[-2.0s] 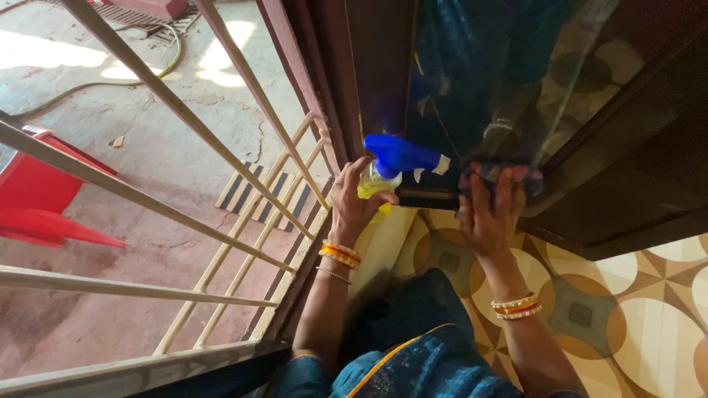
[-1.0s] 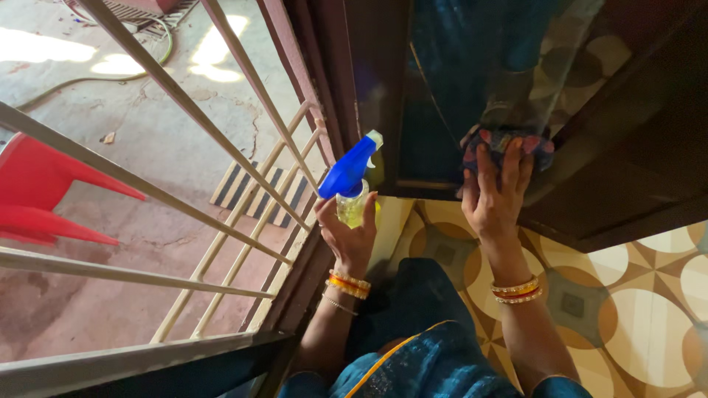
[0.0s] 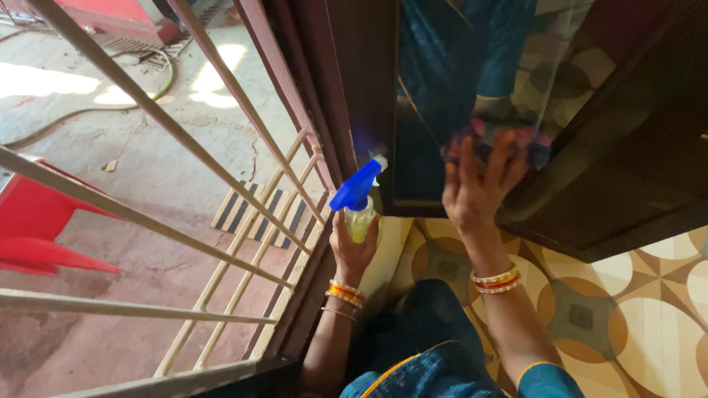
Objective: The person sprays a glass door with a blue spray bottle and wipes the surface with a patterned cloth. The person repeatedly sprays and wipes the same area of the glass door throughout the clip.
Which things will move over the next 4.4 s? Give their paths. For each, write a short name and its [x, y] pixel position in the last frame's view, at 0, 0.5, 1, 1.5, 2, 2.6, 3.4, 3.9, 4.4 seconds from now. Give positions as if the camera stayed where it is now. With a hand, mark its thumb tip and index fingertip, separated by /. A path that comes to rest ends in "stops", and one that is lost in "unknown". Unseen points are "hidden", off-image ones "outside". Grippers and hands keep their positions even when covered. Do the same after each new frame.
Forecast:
blue and pink patterned cloth: [498, 147] [471, 177] [432, 198] [427, 180] [451, 149] [486, 140] [441, 151] [502, 138] [452, 182]
right hand: [450, 165]/[467, 140] [443, 194]/[450, 170] [413, 215]/[414, 200] [396, 199]/[394, 179] [412, 175]/[413, 153] [452, 166]/[484, 141] [417, 178]/[417, 149] [468, 159]/[503, 139] [432, 203]/[439, 174]

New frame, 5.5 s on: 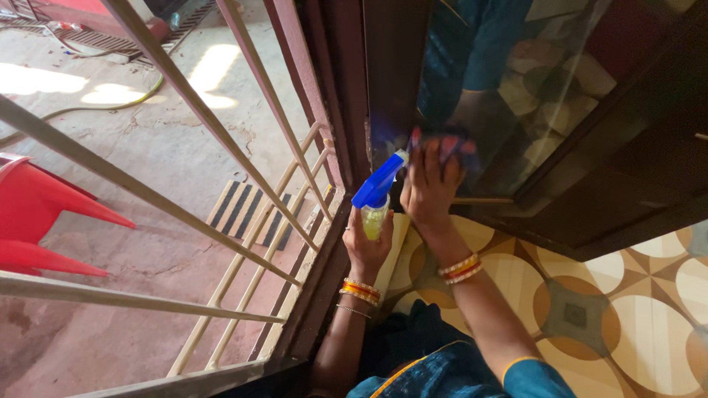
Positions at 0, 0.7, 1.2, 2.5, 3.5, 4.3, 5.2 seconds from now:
blue and pink patterned cloth: [444, 149] [444, 149] [503, 141] [501, 196] [432, 205] [444, 204] [500, 203]
right hand: [411, 171]/[415, 148] [411, 165]/[416, 143] [463, 161]/[498, 138] [470, 207]/[493, 185] [404, 216]/[406, 207] [428, 219]/[429, 207] [479, 214]/[479, 200]

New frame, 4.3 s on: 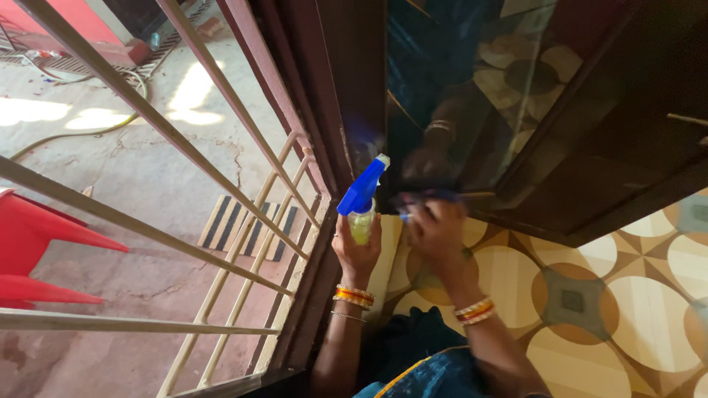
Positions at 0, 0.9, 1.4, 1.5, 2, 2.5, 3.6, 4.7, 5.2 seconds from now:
blue and pink patterned cloth: [429, 202] [484, 197] [421, 203] [438, 202] [422, 204] [469, 199] [461, 201] [435, 203] [479, 202]
right hand: [415, 218]/[415, 206] [464, 210]/[463, 195] [401, 219]/[400, 208] [422, 215]/[421, 205] [403, 214]/[402, 204] [450, 207]/[450, 196] [444, 213]/[439, 202] [412, 216]/[412, 204] [461, 208]/[458, 200]

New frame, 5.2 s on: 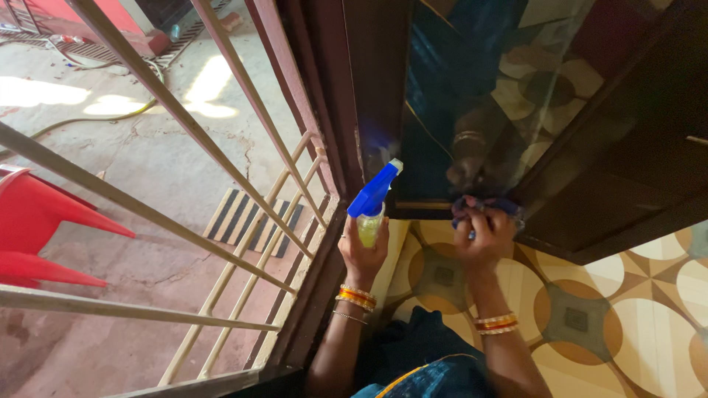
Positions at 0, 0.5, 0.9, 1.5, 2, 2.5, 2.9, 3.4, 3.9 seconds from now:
spray bottle with blue trigger head: [370, 210] [368, 211] [368, 211] [369, 211] [368, 211] [368, 213] [362, 219] [343, 218] [343, 216]
blue and pink patterned cloth: [488, 211] [462, 201] [460, 170] [480, 124] [506, 142] [452, 187] [445, 126] [412, 151] [401, 211]
left hand: [386, 220]/[354, 206] [385, 221]/[353, 206] [384, 222]/[352, 207] [383, 221]/[353, 207] [382, 222]/[351, 207] [384, 223]/[353, 208] [380, 224]/[346, 216] [367, 226]/[330, 220] [367, 226]/[330, 218]
right hand: [469, 215]/[467, 207] [442, 212]/[438, 197] [415, 188]/[406, 170] [422, 147]/[425, 118] [461, 148]/[472, 125] [418, 200]/[414, 187] [403, 155]/[396, 130] [383, 175]/[365, 159] [387, 221]/[365, 205]

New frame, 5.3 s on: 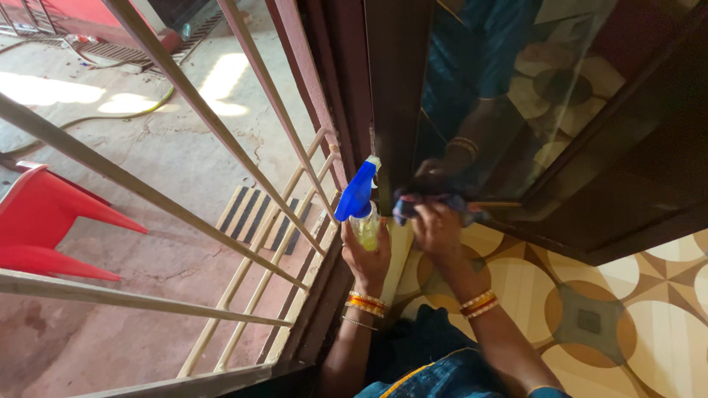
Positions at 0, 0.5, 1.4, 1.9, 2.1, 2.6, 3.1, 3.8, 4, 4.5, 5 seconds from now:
spray bottle with blue trigger head: [361, 211] [364, 211] [375, 214] [377, 215] stops
blue and pink patterned cloth: [437, 208] [479, 212] [461, 216] [538, 213] [489, 217] [537, 183] [581, 163] [570, 147] [535, 190] [574, 146] [559, 154]
left hand: [382, 222]/[348, 212] [386, 222]/[350, 212] [391, 226]/[360, 214] [393, 224]/[362, 211] stops
right hand: [412, 220]/[412, 215] [452, 220]/[448, 212] [456, 225]/[463, 210] [511, 224]/[517, 209] [470, 222]/[473, 210] [539, 182]/[544, 170] [589, 169]/[597, 149] [554, 151]/[608, 135] [514, 192]/[561, 179] [564, 144]/[629, 138] [530, 159]/[588, 137]

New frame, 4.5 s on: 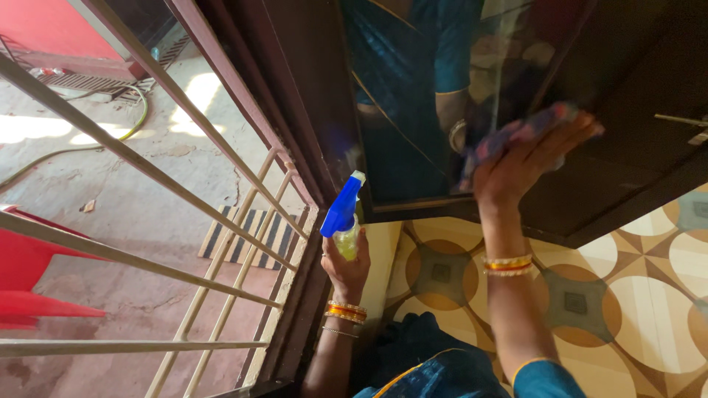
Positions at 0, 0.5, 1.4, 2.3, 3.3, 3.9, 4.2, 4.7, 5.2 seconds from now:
blue and pink patterned cloth: [522, 138] [510, 148] [492, 183] [430, 199] [440, 134] [418, 183] [417, 140] [421, 174] [408, 203]
right hand: [513, 137]/[571, 126] [484, 155]/[534, 129] [530, 184]/[511, 162] [395, 215]/[407, 193] [394, 152]/[405, 122] [392, 201]/[388, 187] [385, 158]/[379, 138] [396, 189]/[395, 177] [387, 216]/[386, 206]

